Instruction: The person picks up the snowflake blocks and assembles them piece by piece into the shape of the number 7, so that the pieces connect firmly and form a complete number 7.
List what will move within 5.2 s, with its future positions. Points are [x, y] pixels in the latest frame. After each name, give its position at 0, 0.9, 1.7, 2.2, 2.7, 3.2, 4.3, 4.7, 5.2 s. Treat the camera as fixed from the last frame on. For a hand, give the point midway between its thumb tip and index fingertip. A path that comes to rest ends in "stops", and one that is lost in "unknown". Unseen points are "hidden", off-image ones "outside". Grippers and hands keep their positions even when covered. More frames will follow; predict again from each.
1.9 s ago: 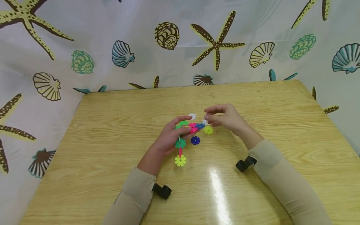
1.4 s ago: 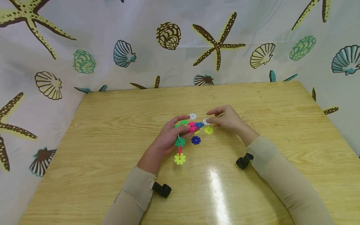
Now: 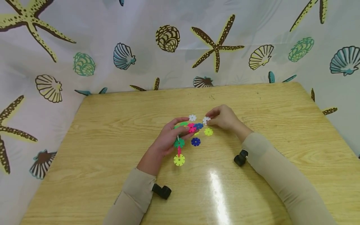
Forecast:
white snowflake block: [206, 120] [207, 119] [209, 120] [208, 123] [208, 124] [206, 126] [203, 125] [204, 127] [202, 129]

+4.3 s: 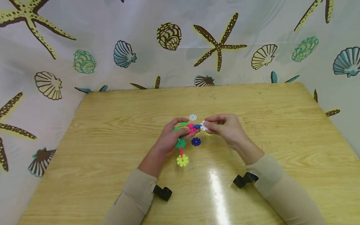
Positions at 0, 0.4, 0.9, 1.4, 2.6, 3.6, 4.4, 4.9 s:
right hand: [193, 121] [193, 122] [192, 124] [192, 125] [192, 121] [197, 128] stops

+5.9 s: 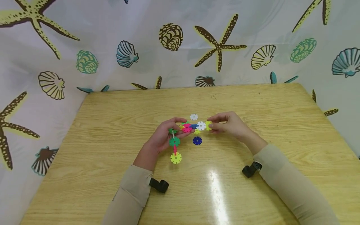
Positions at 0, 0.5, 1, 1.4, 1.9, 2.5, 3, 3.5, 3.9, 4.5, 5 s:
multicolored snowflake block assembly: [187, 128] [186, 127] [187, 128] [189, 129] [192, 128] [193, 134] [186, 143] [184, 144] [180, 142] [178, 141] [174, 142]
white snowflake block: [201, 126] [201, 125] [201, 126] [202, 127] [207, 123] [206, 129] [199, 135] [197, 135] [193, 133] [190, 132] [187, 134]
yellow snowflake block: [209, 126] [209, 123] [208, 125] [207, 125] [212, 120] [211, 124] [204, 130] [201, 129] [198, 128] [197, 127] [193, 129]
left hand: [174, 123] [173, 122] [175, 123] [179, 123] [182, 121] [183, 122] [187, 131] [185, 132] [181, 130] [180, 129] [176, 130]
right hand: [197, 122] [198, 120] [198, 122] [197, 124] [201, 120] [199, 125] [193, 129] [192, 126] [195, 120] [192, 117] [188, 117]

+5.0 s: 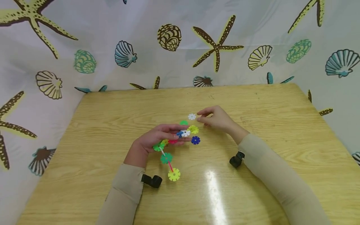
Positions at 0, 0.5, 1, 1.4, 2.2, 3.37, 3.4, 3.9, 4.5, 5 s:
multicolored snowflake block assembly: [173, 142] [168, 141] [167, 140] [165, 140] [164, 140] [167, 140] stops
white snowflake block: [186, 133] [181, 132] [180, 132] [178, 133] [177, 133] [179, 132] [179, 132] [181, 133] stops
yellow snowflake block: [191, 128] [187, 127] [185, 127] [184, 128] [183, 128] [186, 127] [186, 127] [187, 128] [189, 127] [188, 125]
white snowflake block: [192, 116] [192, 116] [192, 116] [193, 116] [196, 118] [195, 124] [195, 124] [195, 127] [195, 127] [194, 122]
left hand: [174, 130] [171, 129] [170, 129] [168, 129] [167, 129] [170, 129] [170, 129] [171, 130] [172, 130] [172, 127]

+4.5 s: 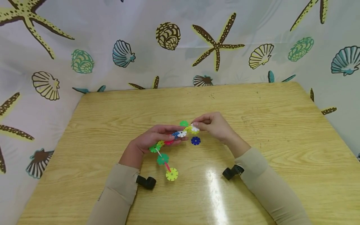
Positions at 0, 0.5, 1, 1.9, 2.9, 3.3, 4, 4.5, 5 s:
multicolored snowflake block assembly: [169, 142] [169, 140] [169, 139] [171, 140] [171, 148] [169, 148] [162, 145] stops
white snowflake block: [182, 134] [182, 131] [182, 131] [183, 132] [182, 140] [180, 139] [172, 136] stops
yellow snowflake block: [188, 128] [188, 125] [188, 126] [190, 127] [187, 132] [185, 130] [177, 127] stops
white snowflake block: [195, 128] [194, 123] [195, 125] [196, 123] [192, 131] [191, 128] [182, 125] stops
left hand: [171, 131] [171, 128] [172, 128] [174, 128] [181, 128] [180, 126] [172, 123] stops

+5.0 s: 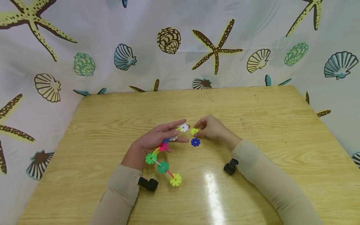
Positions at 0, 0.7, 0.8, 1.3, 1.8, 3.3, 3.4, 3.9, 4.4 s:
multicolored snowflake block assembly: [163, 147] [163, 147] [163, 147] [163, 148] [163, 149] [167, 152] [168, 152] [169, 151] [165, 149]
white snowflake block: [173, 138] [173, 139] [173, 139] [174, 139] [174, 140] [178, 143] [179, 143] [180, 143] [176, 139]
yellow snowflake block: [179, 129] [179, 130] [179, 130] [180, 131] [181, 132] [185, 136] [185, 136] [185, 134] [182, 131]
white snowflake block: [184, 128] [184, 129] [184, 129] [185, 129] [186, 130] [190, 134] [191, 134] [190, 132] [186, 130]
yellow snowflake block: [195, 131] [195, 131] [195, 129] [198, 125] [196, 127] [195, 129] [195, 129] [195, 127] [191, 125]
left hand: [173, 125] [173, 125] [173, 125] [174, 126] [174, 127] [180, 130] [180, 130] [180, 128] [176, 126]
right hand: [184, 129] [185, 126] [185, 125] [188, 122] [187, 123] [187, 128] [187, 128] [186, 124] [184, 123]

